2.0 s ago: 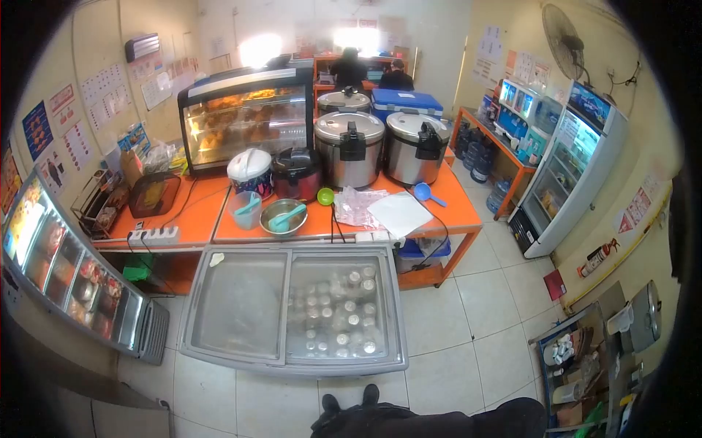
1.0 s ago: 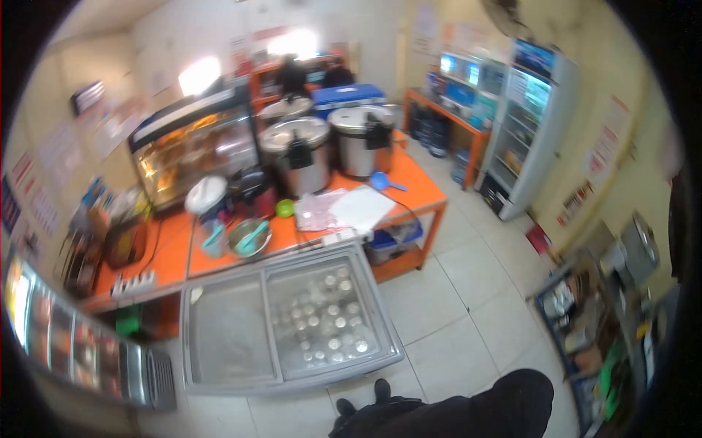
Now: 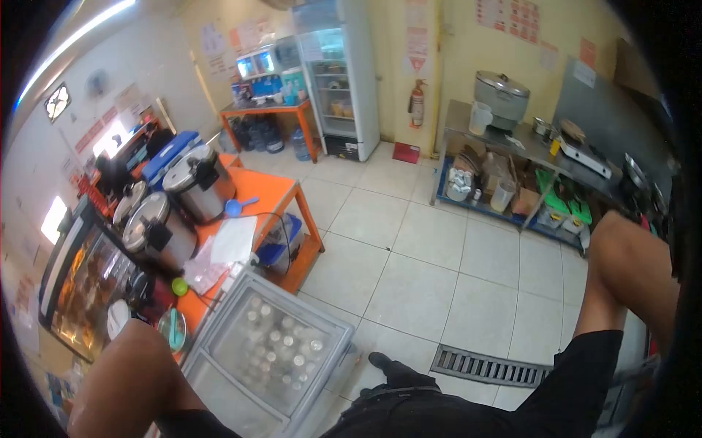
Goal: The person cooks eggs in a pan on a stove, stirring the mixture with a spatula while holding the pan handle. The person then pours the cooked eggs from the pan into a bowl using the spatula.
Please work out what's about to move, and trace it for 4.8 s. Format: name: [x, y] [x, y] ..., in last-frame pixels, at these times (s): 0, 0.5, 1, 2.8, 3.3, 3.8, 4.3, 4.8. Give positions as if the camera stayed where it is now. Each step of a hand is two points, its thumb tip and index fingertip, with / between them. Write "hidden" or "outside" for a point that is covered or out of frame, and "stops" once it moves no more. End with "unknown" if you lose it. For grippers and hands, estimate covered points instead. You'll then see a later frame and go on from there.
left hand: [64, 399]/[44, 365] [100, 273]/[87, 225] [291, 119]/[277, 110] [454, 157]/[451, 161] [513, 156]/[512, 160] [554, 180]/[552, 185] [578, 136]/[575, 141] [582, 134]/[583, 140]

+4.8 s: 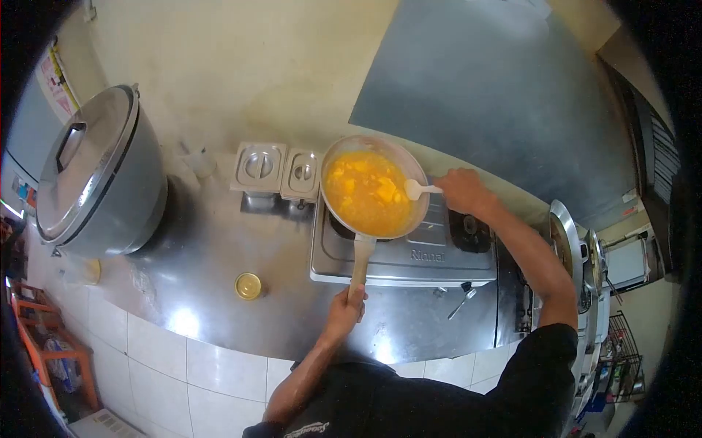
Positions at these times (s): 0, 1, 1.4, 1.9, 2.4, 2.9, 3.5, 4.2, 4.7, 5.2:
white spatula: [426, 189] [431, 189] [421, 216] [400, 231] [377, 226] [352, 208] [355, 172] [395, 179] [419, 183] [390, 163]
left hand: [363, 286]/[366, 299] [361, 285]/[364, 300] [359, 285]/[363, 297] [363, 284]/[363, 289] [366, 286]/[362, 292] [368, 288]/[363, 292] [369, 292]/[365, 295] [363, 280]/[359, 285] [359, 279]/[348, 290] [359, 277]/[345, 287]
right hand: [448, 194]/[446, 191] [447, 183]/[450, 182] [444, 208]/[445, 210] [426, 229]/[427, 231] [400, 228]/[403, 232] [374, 222]/[375, 228] [380, 204]/[376, 201] [433, 190]/[428, 183] [437, 193]/[437, 191] [412, 166]/[414, 165]

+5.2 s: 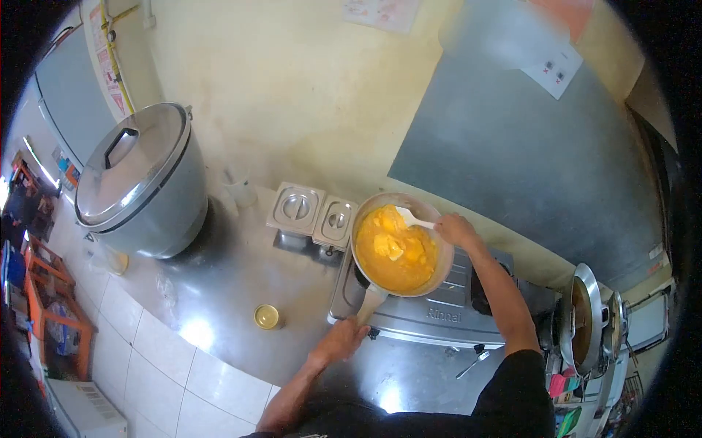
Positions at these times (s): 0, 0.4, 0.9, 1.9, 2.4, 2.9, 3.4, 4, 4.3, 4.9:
white spatula: [418, 222] [396, 228] [424, 231] [436, 287] [426, 285] [402, 260] [420, 241] [444, 271] [440, 257] [395, 243]
right hand: [438, 227]/[440, 226] [423, 231]/[421, 226] [457, 244]/[458, 240] [456, 289]/[464, 292] [445, 289]/[449, 297] [411, 264]/[419, 264] [450, 252]/[453, 250] [457, 278]/[464, 279] [448, 262]/[454, 265] [422, 257]/[420, 250]

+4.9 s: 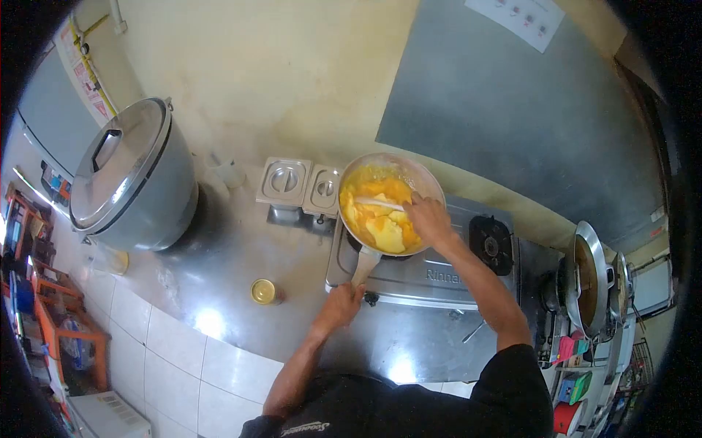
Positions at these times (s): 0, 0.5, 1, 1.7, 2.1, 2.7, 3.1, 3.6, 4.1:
white spatula: [384, 204] [442, 208] [411, 193] [403, 208] [426, 201] [428, 210] [439, 214] [426, 216] [398, 223]
left hand: [364, 284]/[353, 297] [362, 284]/[353, 294] [360, 283]/[348, 295] [326, 283]/[341, 292] [373, 304]/[372, 313] [377, 307]/[380, 312] [331, 281]/[346, 296] [353, 292]/[353, 307] [356, 290]/[358, 304]
right hand: [413, 216]/[411, 209] [458, 226]/[458, 222] [427, 201]/[431, 200] [438, 228]/[430, 216] [456, 221]/[452, 208] [460, 226]/[460, 214] [457, 220]/[465, 218] [441, 224]/[447, 227] [437, 240]/[436, 234]

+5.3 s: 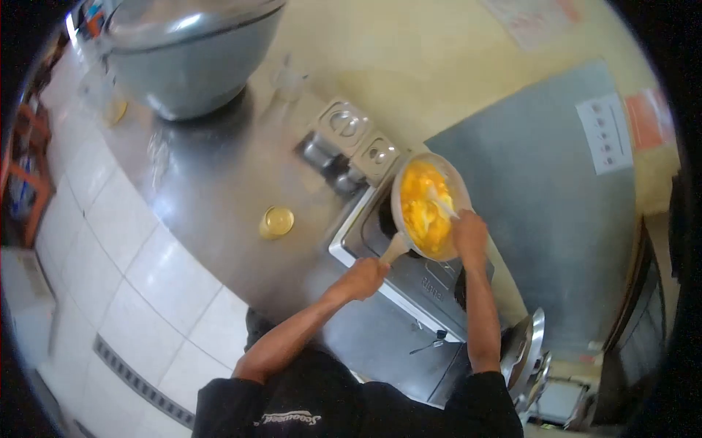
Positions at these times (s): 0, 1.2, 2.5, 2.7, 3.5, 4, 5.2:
white spatula: [443, 206] [432, 230] [458, 218] [449, 205] [460, 199] [461, 189] [491, 237]
right hand: [453, 220]/[460, 221] [461, 250]/[458, 240] [465, 230]/[466, 231] [459, 226]/[459, 222] [472, 221]/[472, 220] [479, 207]/[479, 206] [496, 252]/[498, 252]

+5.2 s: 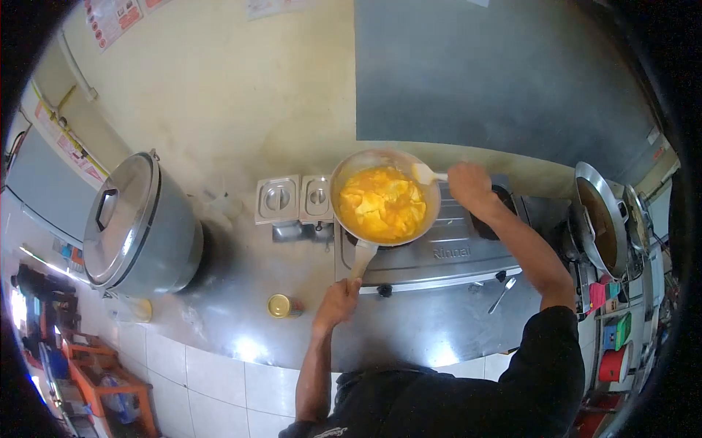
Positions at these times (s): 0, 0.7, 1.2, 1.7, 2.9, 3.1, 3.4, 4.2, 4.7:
white spatula: [435, 176] [392, 192] [423, 190] [420, 179] [380, 196] [415, 181] [428, 187] [381, 204] [370, 222]
beige frying pan: [384, 197] [382, 197] [382, 199] [382, 201] [381, 202] [381, 201] [381, 200] [370, 203] [374, 204]
left hand: [359, 279]/[352, 296] [359, 278]/[353, 294] [346, 282]/[353, 296] [357, 286]/[361, 299] [368, 291]/[372, 305] [366, 286]/[371, 298] stops
right hand: [453, 183]/[457, 180] [418, 200]/[421, 197] [456, 201]/[458, 198] [444, 182]/[445, 180] [402, 199]/[405, 198] [437, 183]/[441, 180] [447, 187]/[452, 185] [418, 198]/[411, 191] [398, 222]/[406, 219]

